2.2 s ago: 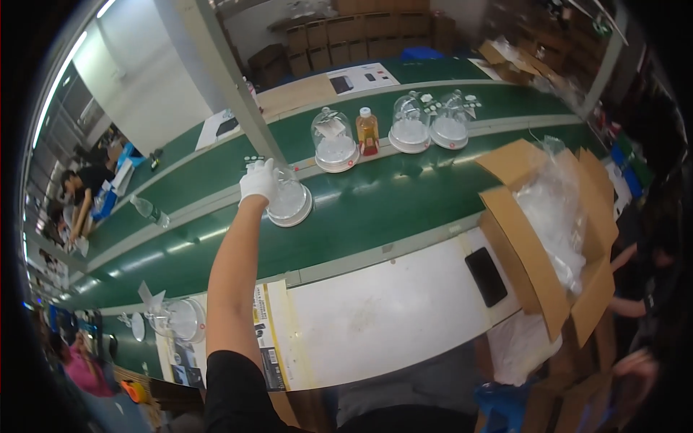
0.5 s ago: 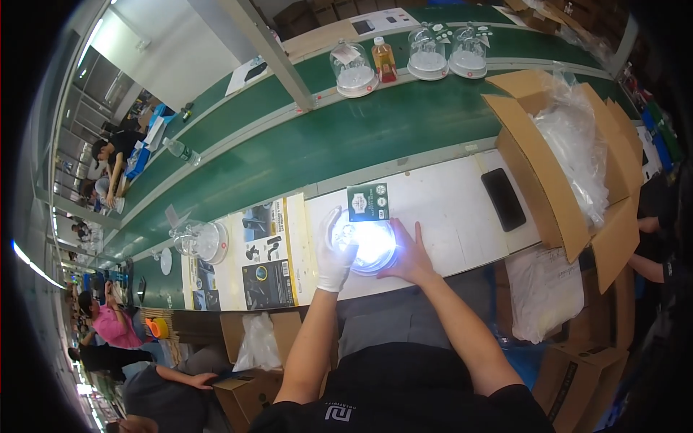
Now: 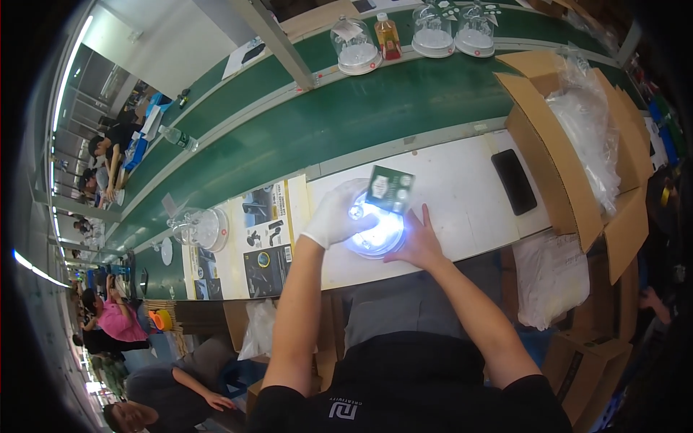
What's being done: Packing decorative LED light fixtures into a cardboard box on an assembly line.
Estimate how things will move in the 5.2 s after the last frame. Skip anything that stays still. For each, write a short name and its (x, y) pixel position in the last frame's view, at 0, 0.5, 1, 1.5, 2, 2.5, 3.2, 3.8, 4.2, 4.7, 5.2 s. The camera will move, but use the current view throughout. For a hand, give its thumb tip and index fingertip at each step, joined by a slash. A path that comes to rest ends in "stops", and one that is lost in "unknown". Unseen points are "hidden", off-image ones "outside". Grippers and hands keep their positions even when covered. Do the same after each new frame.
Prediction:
clear dome LED lamp with green tag: (371, 225) (367, 222) (363, 220) (358, 219) (356, 221) (364, 221) (370, 224) (302, 248) (266, 299) (281, 257) (283, 229)
left hand: (378, 219)/(375, 186) (377, 241)/(342, 216) (374, 254)/(374, 235) (393, 235)/(395, 218) (380, 249)/(396, 231) (369, 212)/(340, 188) (372, 189)/(367, 174) (247, 250)/(259, 235) (228, 290)/(238, 268) (239, 268)/(221, 252) (248, 224)/(247, 218)
right hand: (386, 262)/(403, 205) (385, 260)/(401, 204) (383, 258)/(401, 202) (385, 252)/(399, 205) (384, 246)/(395, 202) (382, 256)/(397, 201) (383, 256)/(399, 202) (347, 277)/(354, 242) (304, 367)/(284, 343) (334, 309)/(339, 269) (484, 188)/(514, 169)

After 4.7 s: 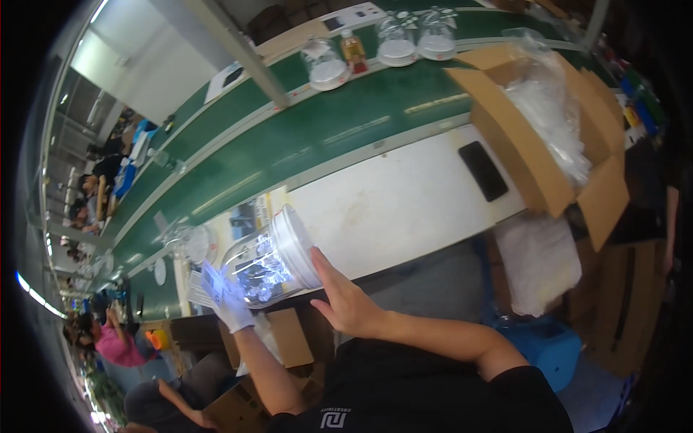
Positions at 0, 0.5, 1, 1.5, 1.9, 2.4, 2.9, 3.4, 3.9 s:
clear dome LED lamp with green tag: (267, 263) (269, 238) (263, 242) (262, 242) (270, 240) (270, 241) (265, 245) (239, 245) (238, 239)
black smartphone: (483, 171) (482, 164) (477, 162) (477, 161) (483, 161) (480, 151) (478, 159) stops
left hand: (229, 275)/(211, 261) (234, 231)/(233, 226) (236, 223)/(233, 223) (234, 222)/(230, 224) (239, 219)/(234, 219) (245, 218)/(246, 222) (243, 213)/(245, 222) (220, 213)/(220, 222) (172, 234)/(161, 233)
right hand: (317, 301)/(316, 259) (456, 181)/(483, 158) (473, 178)/(496, 160) (474, 179)/(495, 161) (478, 178)/(498, 162) (478, 162)/(489, 142) (382, 262)/(388, 254) stops

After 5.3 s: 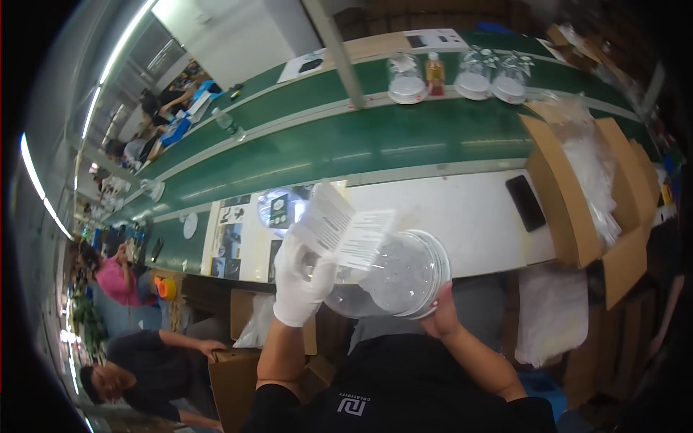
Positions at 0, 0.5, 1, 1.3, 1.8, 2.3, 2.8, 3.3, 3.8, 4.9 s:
clear dome LED lamp with green tag: (379, 273) (393, 278) (385, 274) (390, 274) (385, 277) (375, 277) (376, 271) (363, 301) (355, 305) (320, 322)
left hand: (325, 256)/(323, 246) (357, 236)/(398, 228) (347, 262)/(336, 237) (380, 296)/(334, 270) (412, 298)/(421, 266) (394, 303)/(404, 281) (359, 287)/(333, 255) (308, 251)/(332, 216) (299, 285)/(325, 238) (295, 270)/(316, 256)
right hand: (446, 282)/(412, 267) (447, 278)/(408, 274) (440, 282)/(415, 273) (448, 289)/(422, 275) (441, 298)/(414, 287) (427, 287)/(405, 281) (432, 287)/(409, 281) (429, 302)/(394, 289) (422, 305)/(380, 297) (346, 348)/(316, 337)

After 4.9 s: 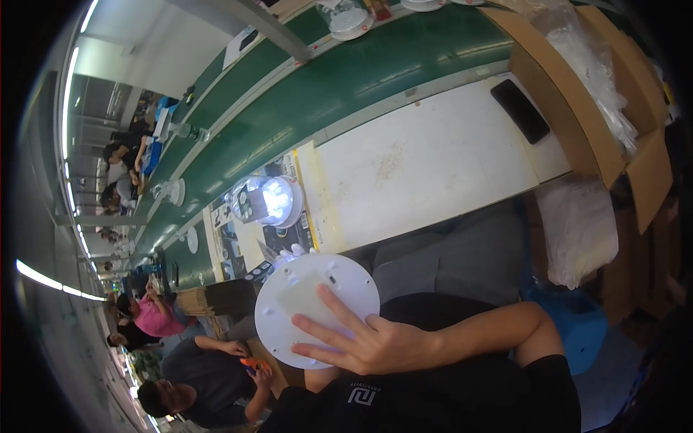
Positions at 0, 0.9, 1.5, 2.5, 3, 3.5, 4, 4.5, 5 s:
clear dome LED lamp with green tag: (316, 309) (372, 205) (385, 206) (358, 230) (368, 226) (340, 260) (222, 301) (218, 250) (214, 236)
left hand: (280, 260)/(296, 237) (339, 190)/(351, 174) (389, 191)/(374, 178) (343, 208)/(333, 204) (361, 206)/(352, 210) (324, 249)/(319, 252) (209, 272)/(206, 279) (200, 236)/(198, 241) (353, 325)/(346, 338)
right hand: (334, 341)/(295, 341) (412, 214)/(406, 205) (429, 210)/(434, 231) (386, 204)/(364, 198) (414, 193)/(416, 186) (452, 180)/(446, 187) (450, 179)/(443, 187) (452, 179)/(445, 187) (462, 170)/(456, 181)

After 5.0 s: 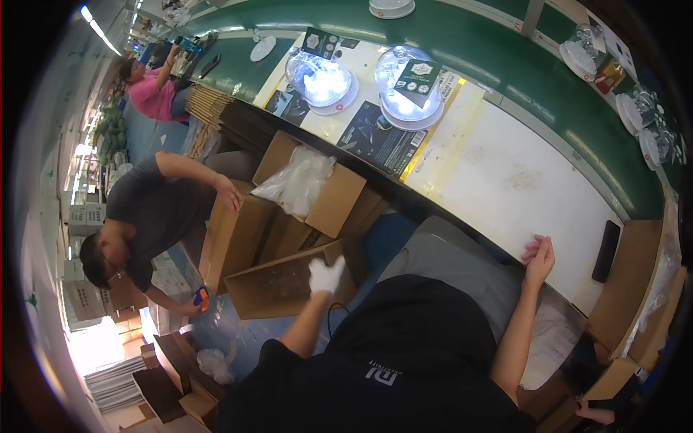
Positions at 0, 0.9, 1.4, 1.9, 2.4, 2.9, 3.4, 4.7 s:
clear dome LED lamp with green tag: (391, 5) (391, 5) (391, 5) (391, 5) (391, 5) (464, 35) (505, 18) (673, 206)
long printed cardboard box: (287, 284) (268, 283) (388, 237) (489, 182) (501, 200) stops
left hand: (342, 253)/(322, 256) (182, 318)/(195, 313) (362, 424)/(371, 397) unknown
right hand: (548, 238)/(535, 237) (430, 324)/(425, 291) (463, 358)/(505, 331) (568, 347)/(588, 323) (652, 303)/(670, 269) (660, 282)/(670, 250) (639, 312)/(661, 284) unknown

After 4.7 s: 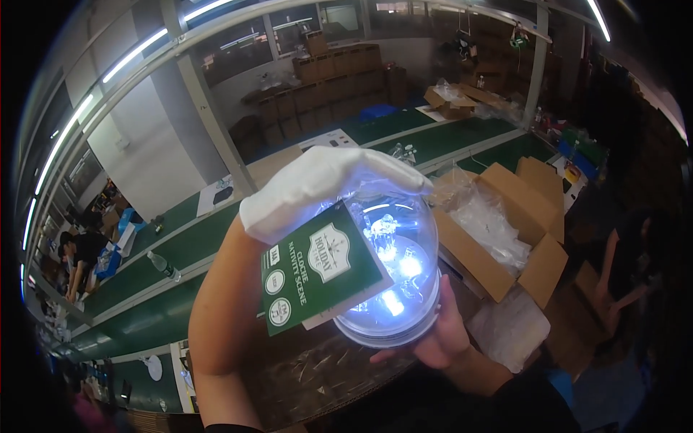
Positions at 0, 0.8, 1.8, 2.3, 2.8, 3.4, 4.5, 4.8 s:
clear dome LED lamp with green tag: (381, 265) (353, 291) (343, 287) (353, 284) (341, 308) (335, 317) (312, 330) (292, 358)
left hand: (336, 114)/(416, 179) (321, 191)/(372, 196) (403, 328)/(416, 293) (284, 357)/(266, 307) (236, 208)/(288, 199) (256, 275)/(243, 284) (210, 303)/(215, 316) (231, 344)/(229, 350)
right hand: (452, 270)/(392, 268) (427, 298)/(372, 303) (427, 319)/(381, 308) (434, 305)/(385, 297) (429, 315)/(384, 303) (419, 331)/(380, 334) (364, 389)/(361, 338) (393, 398)/(377, 354)

